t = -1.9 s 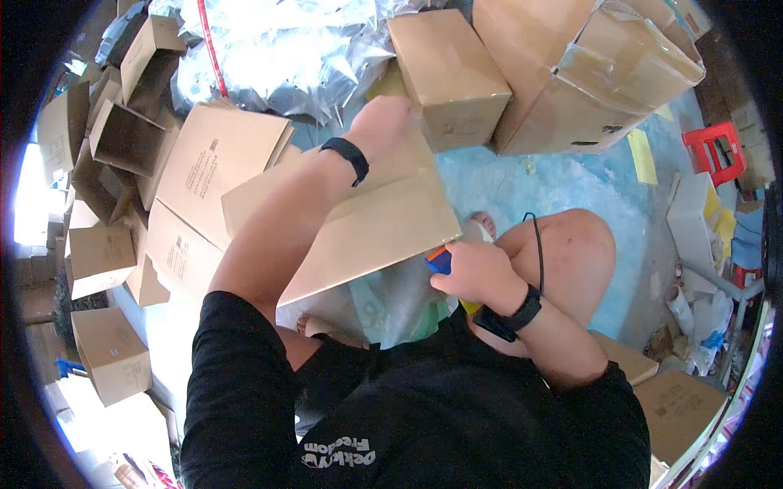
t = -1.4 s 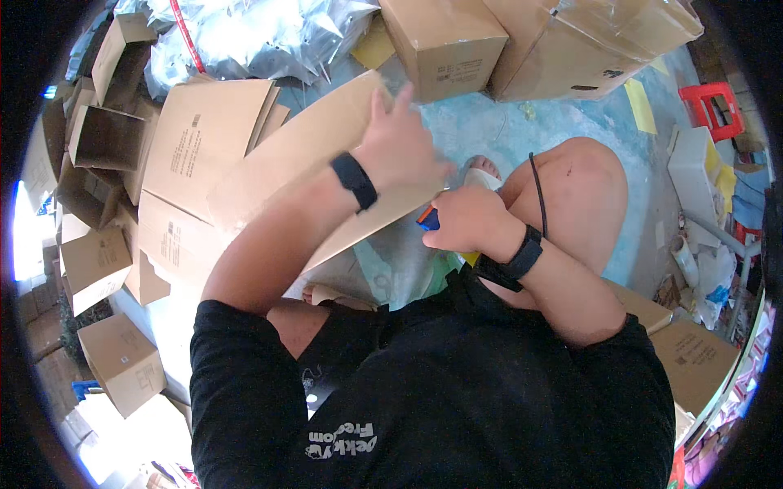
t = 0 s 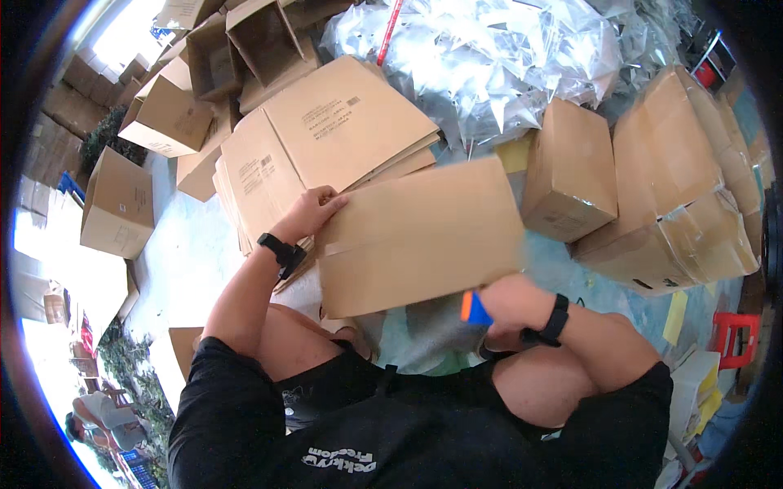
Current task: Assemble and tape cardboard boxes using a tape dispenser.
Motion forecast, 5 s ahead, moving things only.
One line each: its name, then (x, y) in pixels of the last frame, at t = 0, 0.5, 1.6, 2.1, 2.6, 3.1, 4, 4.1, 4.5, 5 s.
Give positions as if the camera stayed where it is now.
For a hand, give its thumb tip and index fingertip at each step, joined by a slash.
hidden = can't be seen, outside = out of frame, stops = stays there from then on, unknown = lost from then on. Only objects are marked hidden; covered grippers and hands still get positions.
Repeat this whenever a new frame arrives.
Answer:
blue and orange tape dispenser with yellow roll: (481, 311) (520, 266) (528, 383) (498, 344) (422, 339) (426, 325) (536, 192) (549, 195) (648, 219) (724, 398)
brown cardboard box: (420, 236) (460, 217) (448, 236) (453, 236) (443, 233) (438, 218) (449, 221) (466, 225) (476, 204) (517, 20)
left hand: (345, 199)/(340, 201) (380, 237)/(373, 225) (335, 229)/(342, 238) (368, 242)/(369, 242) (366, 211)/(333, 191) (406, 291)/(391, 249) (364, 198)/(381, 211) (391, 211)/(395, 223) (364, 235)/(328, 171) (219, 188)/(110, 77)
right hand: (498, 333)/(501, 309) (538, 286)/(519, 235) (541, 421)/(521, 369) (503, 357)/(492, 321) (426, 355)/(425, 333) (440, 337)/(440, 317) (547, 195)/(549, 198) (558, 195)/(559, 197) (662, 229)/(665, 197) (570, 155)/(565, 116)

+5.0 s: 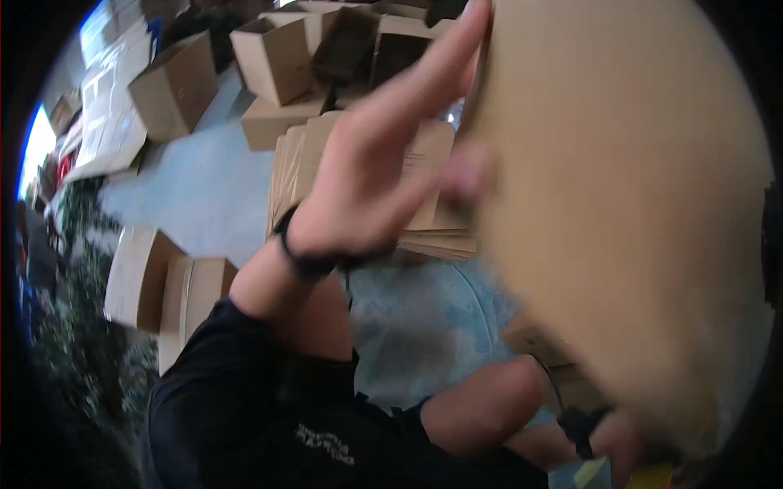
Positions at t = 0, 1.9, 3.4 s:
blue and orange tape dispenser with yellow roll: (651, 477) (524, 303) (685, 272)
brown cardboard box: (321, 159) (412, 138) (487, 204)
left hand: (499, 207)/(446, 29) (365, 146)/(366, 136) (347, 108)/(360, 142)
right hand: (594, 297)/(603, 272) (533, 308)/(534, 294) (664, 290)/(674, 276)

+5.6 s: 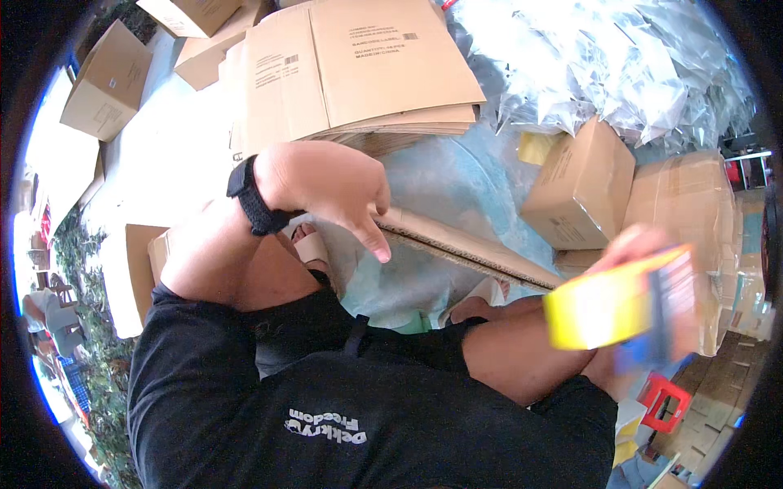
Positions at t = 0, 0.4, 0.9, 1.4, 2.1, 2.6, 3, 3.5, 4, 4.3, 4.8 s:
blue and orange tape dispenser with yellow roll: (621, 306) (469, 289) (469, 275) (482, 295) (549, 335) (594, 276) (541, 259) (478, 211) (516, 250) (513, 257) (634, 264)
brown cardboard box: (453, 244) (427, 193) (451, 183) (467, 191) (433, 212) (438, 166) (419, 141) (447, 157) (466, 174) (471, 164) (469, 172)
left hand: (379, 256)/(365, 214) (406, 172)/(385, 157) (415, 115)/(412, 112) (385, 108)/(371, 102) (317, 128)/(311, 127) (326, 123)/(325, 114) (353, 141)/(378, 109) (381, 163)/(368, 166) (393, 182)/(365, 179) (372, 126)/(348, 146) (366, 107)/(345, 115)
right hand: (655, 309)/(662, 254) (500, 294)/(507, 259) (483, 302)/(501, 260) (513, 309)/(516, 279) (564, 356)/(562, 305) (600, 302)/(600, 249) (560, 269)/(572, 246) (508, 209)/(504, 185) (544, 253)/(547, 227) (535, 262)/(535, 229) (636, 270)/(657, 231)

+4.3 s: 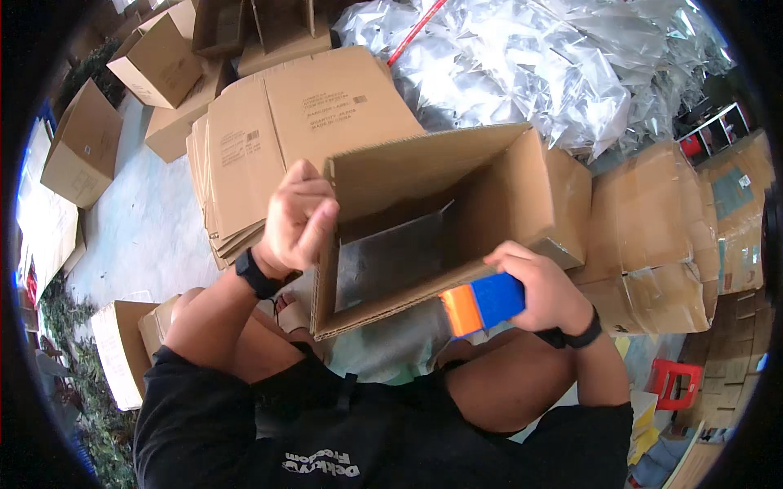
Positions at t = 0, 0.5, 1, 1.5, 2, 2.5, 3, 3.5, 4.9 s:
blue and orange tape dispenser with yellow roll: (483, 304) (603, 285) (491, 249) (480, 236) (538, 252) (515, 300) (575, 184) (487, 293) (422, 240)
brown cardboard box: (431, 230) (430, 230) (438, 243) (441, 245) (453, 247) (445, 259) (441, 257) (419, 269) (395, 271)
left hand: (336, 209)/(317, 227) (331, 186)/(312, 195) (363, 204)/(352, 200) (420, 270)/(415, 206) (387, 307)/(388, 261) (342, 268)/(352, 219) (383, 237)/(345, 193) (377, 237)/(344, 207) (395, 195)/(397, 218)
right hand: (505, 305)/(500, 276) (604, 291)/(622, 248) (508, 256)/(491, 238) (492, 242)/(486, 228) (549, 254)/(544, 253) (529, 298)/(511, 295) (588, 195)/(579, 178) (499, 290)/(487, 289) (442, 266)/(423, 214)

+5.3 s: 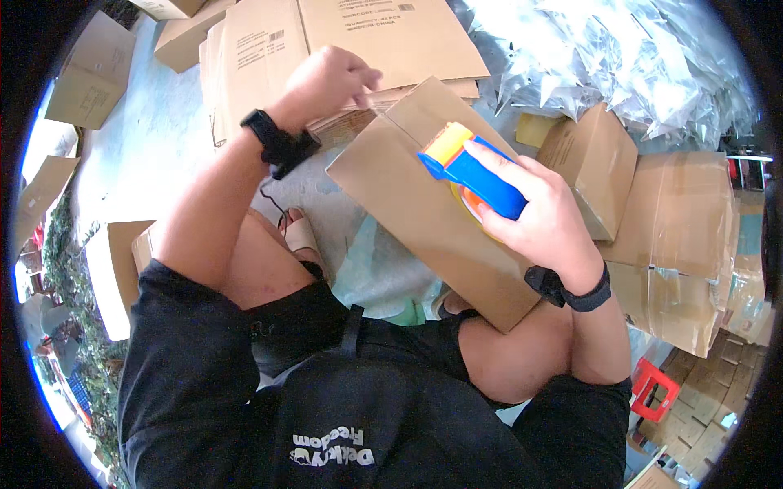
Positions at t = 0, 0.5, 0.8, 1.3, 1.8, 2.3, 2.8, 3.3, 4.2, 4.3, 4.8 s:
blue and orange tape dispenser with yellow roll: (473, 174) (417, 166) (437, 163) (551, 279) (564, 313) (549, 307) (573, 201) (527, 235) (479, 358) (485, 354) (467, 312)
brown cardboard box: (438, 205) (429, 204) (447, 215) (459, 209) (473, 209) (469, 211) (450, 153) (476, 182) stops
left hand: (381, 80)/(375, 87) (346, 128)/(339, 129) (395, 77)/(375, 102) (407, 108)/(376, 111) (418, 98)/(369, 111) (407, 106)/(384, 112) (338, 133)/(328, 150) (413, 214)/(399, 230) (354, 106)/(340, 117) (361, 115)/(348, 123) (373, 143)/(359, 141)
right hand: (486, 205)/(477, 148) (429, 172)/(406, 144) (456, 176)/(436, 140) (561, 304)/(557, 259) (563, 329)/(568, 297) (548, 308)/(544, 282) (573, 205)/(584, 181) (529, 255)/(548, 202) (475, 395)/(491, 346) (480, 391)/(496, 341) (475, 326)/(471, 288)

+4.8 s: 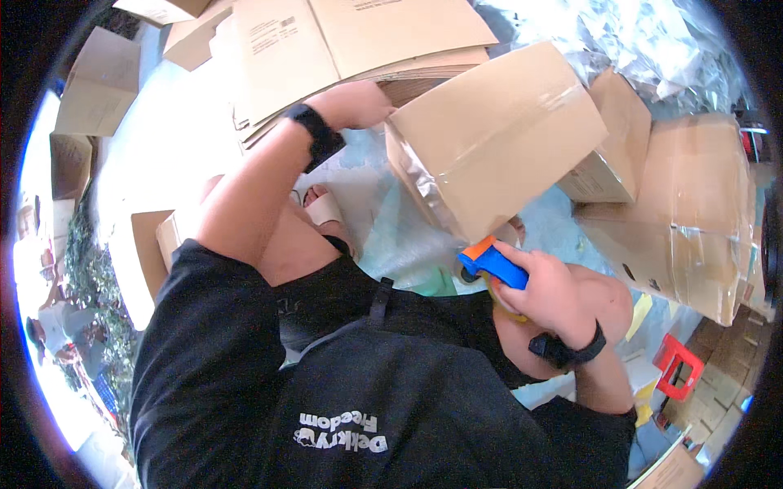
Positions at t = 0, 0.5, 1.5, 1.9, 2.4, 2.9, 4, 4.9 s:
blue and orange tape dispenser with yellow roll: (495, 269) (419, 226) (583, 100) (587, 154) (620, 203) (601, 195) (549, 180) (494, 225)
brown cardboard box: (493, 141) (481, 118) (473, 124) (485, 170) (518, 173) (520, 146) (525, 114) (513, 119)
left hand: (391, 111)/(378, 111) (378, 57)/(370, 54) (345, 133)/(352, 129) (376, 148)/(383, 147) (434, 133)/(408, 82) (468, 182)/(441, 115) (461, 113)/(463, 80) (460, 173)/(465, 175)
right hand: (504, 283)/(498, 244) (441, 236)/(420, 213) (607, 111)/(590, 92) (606, 155)/(593, 149) (637, 208)/(626, 208) (613, 204)/(601, 194) (562, 195)/(548, 181) (503, 270)/(508, 196)

